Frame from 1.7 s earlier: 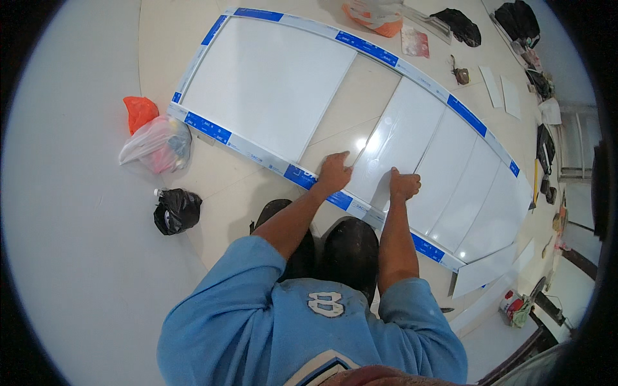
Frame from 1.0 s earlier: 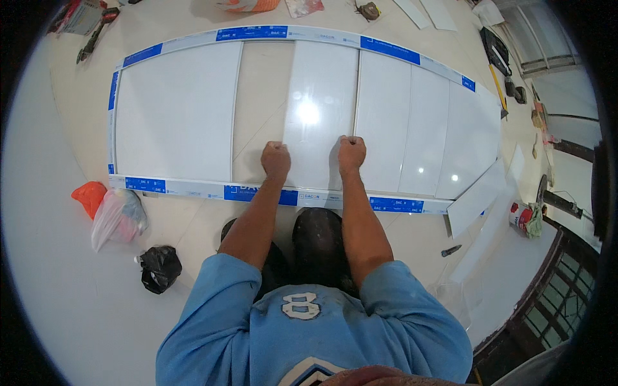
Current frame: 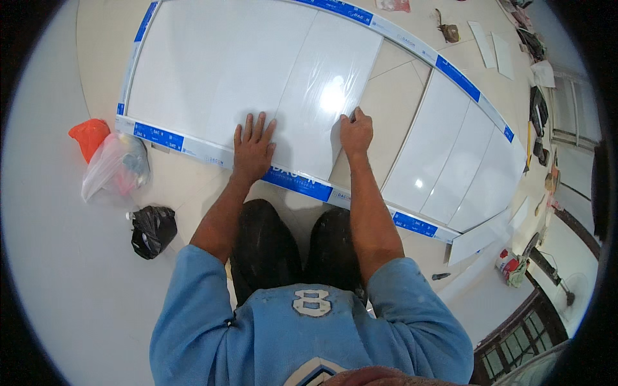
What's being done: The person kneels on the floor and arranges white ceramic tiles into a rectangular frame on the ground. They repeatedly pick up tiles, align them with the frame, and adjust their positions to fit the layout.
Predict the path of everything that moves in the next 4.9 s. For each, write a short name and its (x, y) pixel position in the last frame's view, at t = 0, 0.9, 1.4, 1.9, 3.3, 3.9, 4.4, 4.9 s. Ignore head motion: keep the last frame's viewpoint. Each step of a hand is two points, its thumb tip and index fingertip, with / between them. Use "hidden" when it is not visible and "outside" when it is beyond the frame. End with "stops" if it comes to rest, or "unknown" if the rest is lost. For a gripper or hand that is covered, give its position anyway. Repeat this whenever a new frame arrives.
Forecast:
narrow white tile panel: (323, 96) (323, 92) (323, 92) (330, 83) (312, 99) (305, 107) (310, 109) (310, 116)
left hand: (271, 146)/(269, 119) (269, 156)/(271, 139) (309, 174)/(316, 162) (355, 132)/(354, 125) (262, 128)/(264, 102) (239, 143)/(237, 118) (243, 146)/(251, 126) (264, 167)/(265, 148)
right hand: (343, 118)/(355, 109) (390, 26)/(401, 16) (381, 25)/(388, 25) (387, 26)/(392, 26) (391, 31)/(400, 23) (336, 158)/(339, 168) (334, 157)/(339, 167) (324, 156)/(335, 165)

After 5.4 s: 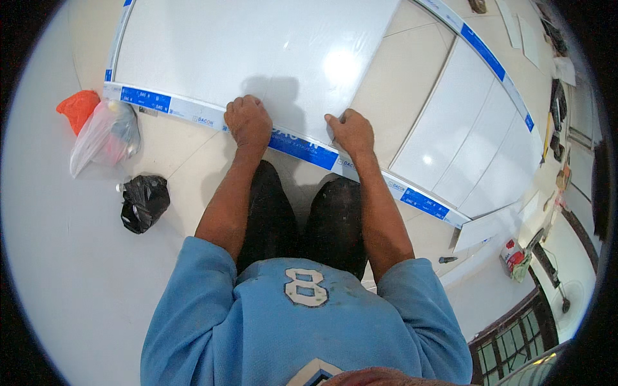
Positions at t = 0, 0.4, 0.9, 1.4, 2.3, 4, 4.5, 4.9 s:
narrow white tile panel: (319, 53) (323, 55) (328, 51) (327, 49) (331, 45) (386, 74) (382, 84) (408, 94)
left hand: (259, 104)/(254, 103) (258, 107)/(254, 102) (257, 104)/(251, 99) (254, 105)/(250, 100) (269, 39)/(256, 17) (353, 66)/(347, 51) (358, 61)/(349, 54) (356, 88)/(354, 80)
right hand: (327, 119)/(343, 125) (329, 119)/(339, 129) (339, 87)/(352, 96) (360, 48)/(368, 61) (354, 64)/(365, 73) (413, 92)/(412, 98) (423, 82)/(425, 85) (438, 100)/(452, 100)

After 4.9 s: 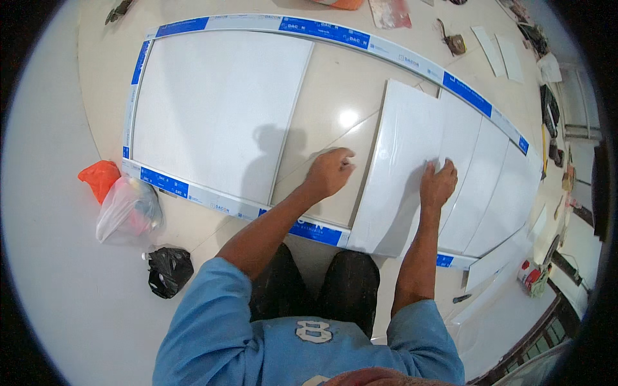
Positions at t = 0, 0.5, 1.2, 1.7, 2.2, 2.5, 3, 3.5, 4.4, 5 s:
narrow white tile panel: (401, 164) (373, 160) stops
small white tile offcut: (497, 259) (497, 259) (497, 259) (497, 259) (497, 259) (497, 259) (497, 259) (494, 254) (454, 315) (450, 300)
left hand: (353, 168)/(351, 159) (290, 126)/(302, 121) (286, 122)/(303, 113) (281, 123)/(300, 113) (272, 118)/(288, 110) (258, 118)/(273, 109) (251, 115)/(274, 103) (287, 99)/(297, 99) (365, 41)/(359, 27) (361, 38)/(356, 33)
right hand: (431, 159)/(444, 155) (378, 62)/(385, 40) (376, 57)/(388, 42) (377, 52)/(391, 33) (364, 49)/(383, 41) (366, 44)/(381, 41) (405, 81)/(413, 82) (463, 271)/(458, 269) (421, 316)/(419, 312) (424, 289)/(416, 291)

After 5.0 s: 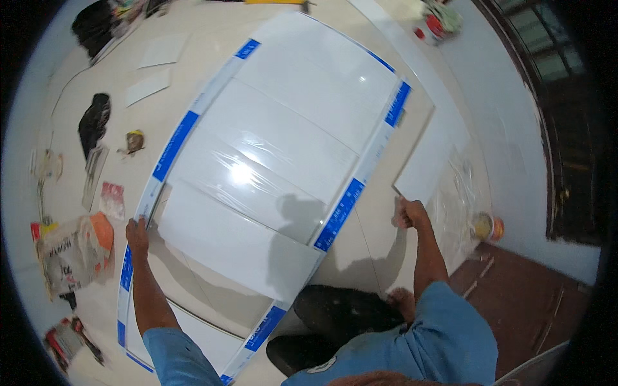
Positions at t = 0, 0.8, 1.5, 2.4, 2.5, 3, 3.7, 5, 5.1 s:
narrow white tile panel: (237, 241) (237, 241) (191, 255) (183, 263) stops
pair of joined white tile panels: (261, 169) (261, 169) (261, 169) (261, 156) (260, 156) (262, 166) (260, 161) (229, 165) (230, 159)
aluminium frame rail with blue tape: (275, 314) (275, 314) (275, 314) (309, 245) (310, 245) (315, 257) (308, 266) stops
left hand: (139, 219)/(137, 219) (182, 246)/(171, 255) (170, 279)/(166, 281) (263, 223)/(261, 223) (263, 224)/(261, 224) (257, 232)/(258, 232) (255, 249)/(260, 249) (221, 232)/(221, 229) (222, 234)/(218, 231)
right hand: (399, 196)/(400, 203) (299, 201)/(311, 197) (293, 224)/(292, 219) (326, 215)/(326, 206) (328, 217)/(326, 206) (338, 221)/(331, 214) (373, 149)/(358, 146) (327, 133)/(336, 133) (346, 123)/(362, 122)

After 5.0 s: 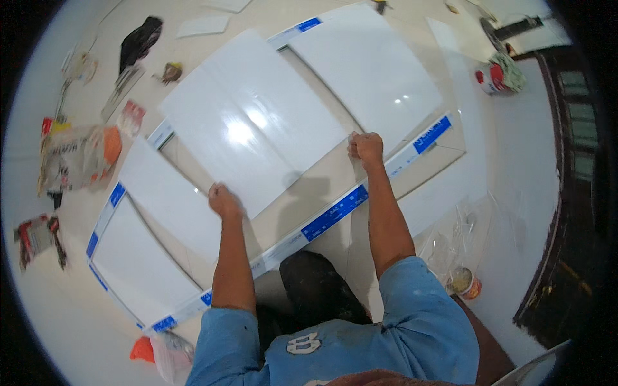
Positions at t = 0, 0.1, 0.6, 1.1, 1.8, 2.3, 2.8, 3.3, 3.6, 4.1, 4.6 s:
narrow white tile panel: (172, 198) (172, 198) (172, 198) (172, 198) (188, 206) (174, 202) (186, 211) (187, 193) (205, 183) (211, 193) (194, 201)
wide white tile panel: (372, 72) (371, 70) (359, 58) (348, 42) stops
left hand: (221, 184)/(222, 181) (221, 186)/(219, 181) (220, 193)/(212, 189) (156, 194)/(149, 188) (147, 163)/(145, 150) (174, 225)/(162, 226) (188, 241)/(183, 234) (192, 239)/(182, 234) (208, 264)/(205, 259) (140, 239)/(140, 234) (178, 217)/(182, 220)
right hand: (355, 132)/(364, 135) (377, 130)/(392, 135) (375, 110)/(375, 111) (391, 115)/(398, 126) (385, 108)/(389, 108) (290, 163)/(287, 153) (221, 212)/(226, 211) (233, 185)/(235, 183) (239, 190)/(241, 190) (244, 204)/(246, 201) (237, 210)/(236, 209)

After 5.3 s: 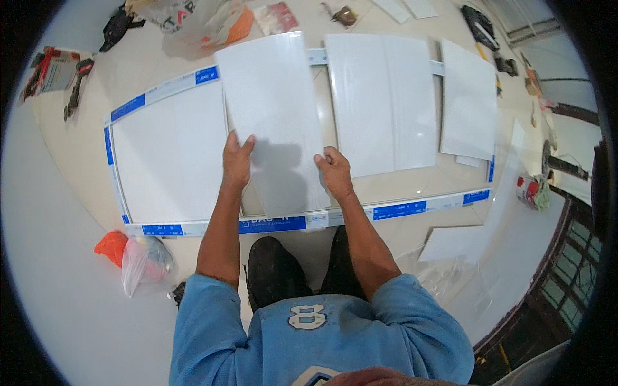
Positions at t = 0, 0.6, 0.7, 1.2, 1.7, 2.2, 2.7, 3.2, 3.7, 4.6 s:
narrow white tile panel: (277, 125) (259, 201) (266, 226) (324, 289) (380, 321) (271, 289) (267, 263) (230, 220) (251, 190) (266, 130)
clear plastic film: hidden hidden hidden hidden (472, 342) outside (297, 365) (375, 255) (430, 284) (430, 284)
left hand: (254, 138)/(248, 131) (233, 220)/(228, 202) (236, 235)/(230, 216) (268, 289)/(261, 272) (303, 317)/(297, 301) (245, 317)/(231, 303) (231, 291)/(220, 264) (190, 227)/(195, 219) (216, 200)/(209, 188) (234, 135)/(231, 133)
right hand: (316, 156)/(318, 154) (325, 126)/(321, 102) (343, 146)/(342, 133) (433, 254)/(450, 257) (477, 303)/(481, 311) (364, 380)/(362, 379) (318, 331)/(316, 323) (409, 271)/(413, 265) (388, 256)/(393, 248) (343, 220)/(348, 222)

